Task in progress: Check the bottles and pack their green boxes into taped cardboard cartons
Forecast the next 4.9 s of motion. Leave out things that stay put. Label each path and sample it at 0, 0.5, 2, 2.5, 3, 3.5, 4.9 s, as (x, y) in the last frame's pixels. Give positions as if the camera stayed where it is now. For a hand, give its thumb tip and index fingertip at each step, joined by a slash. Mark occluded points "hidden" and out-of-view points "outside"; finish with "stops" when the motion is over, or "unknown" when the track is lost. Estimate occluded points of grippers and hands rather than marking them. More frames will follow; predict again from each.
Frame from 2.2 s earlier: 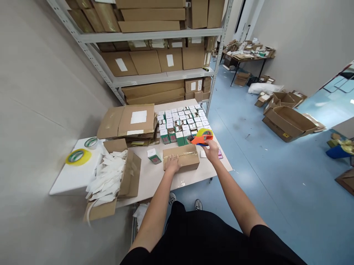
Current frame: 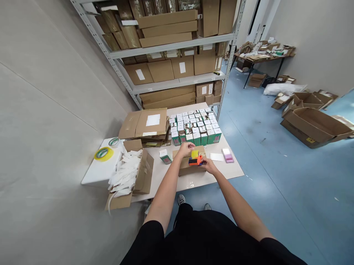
orange and blue tape dispenser: (196, 159) (197, 156) (184, 154) (184, 154) (200, 152) (209, 151) (216, 162)
small brown cardboard carton: (187, 158) (187, 158) (187, 158) (187, 159) (191, 158) (192, 157) (194, 155)
left hand: (195, 149)/(196, 148) (185, 141)/(185, 138) unknown
right hand: (197, 167)/(200, 164) (198, 163)/(199, 160) (183, 152)/(189, 152) (183, 153)/(189, 151) (201, 150)/(206, 149) (209, 149)/(215, 149) (220, 166)/(221, 164)

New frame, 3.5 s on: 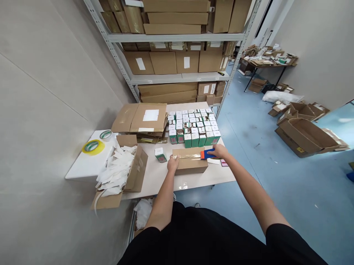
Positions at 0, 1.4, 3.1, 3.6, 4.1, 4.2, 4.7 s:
orange and blue tape dispenser: (208, 155) (213, 166) (222, 172) stops
left hand: (178, 155)/(174, 156) (178, 155)/(174, 155) (177, 165)/(174, 164) (179, 169)/(176, 163) (173, 162)/(172, 159) (174, 159)/(173, 155) (183, 164)/(177, 158)
right hand: (207, 153)/(214, 153) (216, 170)/(217, 168) (206, 163)/(206, 165) (206, 162)/(204, 161) (210, 160)/(209, 157) (208, 159)/(208, 154) (196, 164)/(200, 156)

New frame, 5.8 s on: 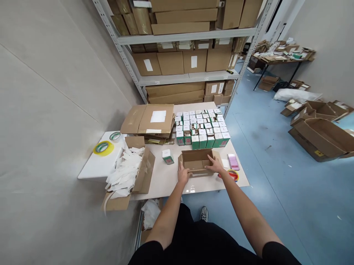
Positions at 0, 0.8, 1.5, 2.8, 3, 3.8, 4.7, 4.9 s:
small brown cardboard carton: (198, 162) (182, 178) (159, 202) (162, 192) (164, 192) (194, 170) (198, 163) (198, 163)
small white padding sheet: hidden hidden hidden (134, 162) (155, 163) (194, 165) stops
left hand: (192, 174)/(191, 173) (176, 197)/(174, 198) (159, 219)/(157, 220) (168, 208)/(166, 209) (168, 207)/(166, 208) (190, 182)/(189, 181) (181, 161)/(182, 160) (166, 157)/(166, 154)

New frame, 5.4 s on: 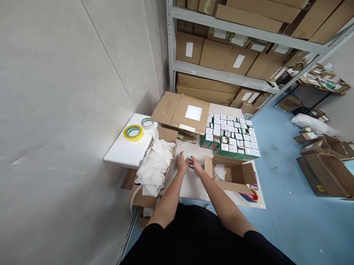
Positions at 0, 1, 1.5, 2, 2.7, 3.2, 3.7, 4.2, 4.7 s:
small brown cardboard carton: (230, 174) (230, 174) (230, 177) (234, 174) (217, 205) (197, 231) (186, 219) (188, 221) (185, 217)
green and white bottle box: (186, 159) (233, 169) (192, 238) stops
left hand: (187, 158)/(182, 152) (218, 165)/(214, 156) (220, 187)/(216, 173) (221, 187)/(221, 185) (214, 231)/(216, 231) (197, 250)/(198, 251) (194, 237)/(193, 235) (194, 236)/(193, 234) (191, 235)/(191, 233)
right hand: (192, 156)/(188, 156) (242, 170)/(243, 165) (246, 170)/(245, 164) (248, 180)/(244, 173) (211, 186)/(208, 184) (185, 202)/(178, 193) (161, 200)/(156, 199) (157, 195)/(148, 198) (151, 192)/(137, 190)

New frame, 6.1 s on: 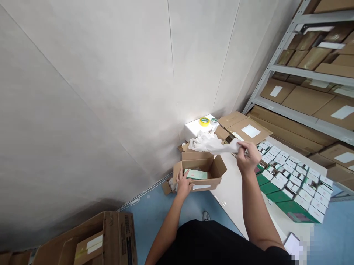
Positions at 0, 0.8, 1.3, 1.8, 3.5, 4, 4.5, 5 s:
small brown cardboard carton: (200, 172) (213, 182) (241, 182) (245, 178) (246, 186) stops
long white padding sheet: (220, 147) (209, 184) (232, 179) (237, 175) (242, 183) stops
left hand: (193, 185)/(193, 183) (202, 195)/(203, 195) (229, 191)/(229, 189) (232, 184)/(234, 178) unknown
right hand: (242, 147)/(236, 144) (213, 190)/(211, 184) (252, 184)/(250, 179) (248, 177)/(247, 171) (220, 150)/(218, 148) (223, 155)/(223, 150) (252, 188)/(253, 182) (265, 205)/(273, 201)

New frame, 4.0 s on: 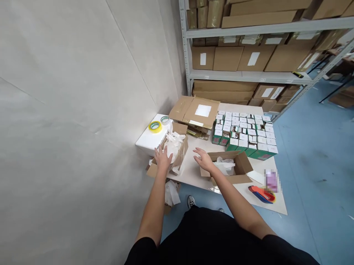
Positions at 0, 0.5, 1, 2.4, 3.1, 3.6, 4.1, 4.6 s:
orange and blue tape dispenser: (263, 195) (263, 195) (263, 195) (263, 195) (263, 195) (257, 188) (255, 191) (253, 170)
small brown cardboard carton: (228, 168) (226, 167) (228, 167) (223, 165) (221, 165) (232, 167) stops
left hand: (172, 153)/(166, 146) (223, 172)/(221, 170) (210, 171)/(204, 163) (213, 166)/(213, 152) (224, 176)/(220, 163) (234, 179)/(231, 166) (231, 179)/(229, 166) (228, 177)/(230, 167)
right hand: (195, 157)/(192, 151) (234, 168)/(231, 162) (248, 173)/(251, 164) (235, 172)/(244, 171) (238, 172)/(245, 164) (266, 187)/(269, 179) (258, 197)/(258, 192) (257, 175)/(258, 174)

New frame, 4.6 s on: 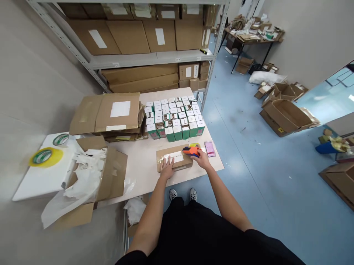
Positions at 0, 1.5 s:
small brown cardboard carton: (174, 158) (170, 166)
left hand: (174, 169)/(174, 158) (170, 156)/(171, 154)

